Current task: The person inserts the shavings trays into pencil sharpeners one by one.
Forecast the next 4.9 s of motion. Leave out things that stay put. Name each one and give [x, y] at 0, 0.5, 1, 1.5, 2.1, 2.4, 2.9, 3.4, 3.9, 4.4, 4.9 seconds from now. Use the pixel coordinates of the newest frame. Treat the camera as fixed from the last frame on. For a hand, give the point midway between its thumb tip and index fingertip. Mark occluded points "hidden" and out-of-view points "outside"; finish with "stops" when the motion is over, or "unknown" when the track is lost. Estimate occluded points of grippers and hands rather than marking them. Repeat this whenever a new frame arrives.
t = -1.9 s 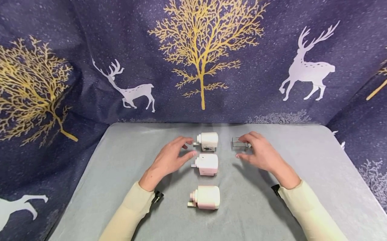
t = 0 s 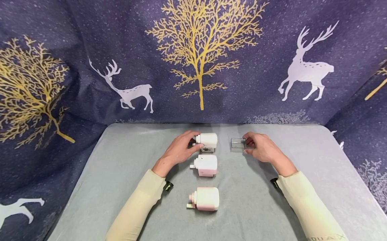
clear plastic shavings tray: [238, 145] [236, 145] [232, 146] [228, 147] [224, 146] [222, 146] [221, 146] stops
right hand: [244, 145] [242, 145] [237, 146] [233, 146] [230, 147] [227, 147] [226, 146] [223, 146] [221, 146] stops

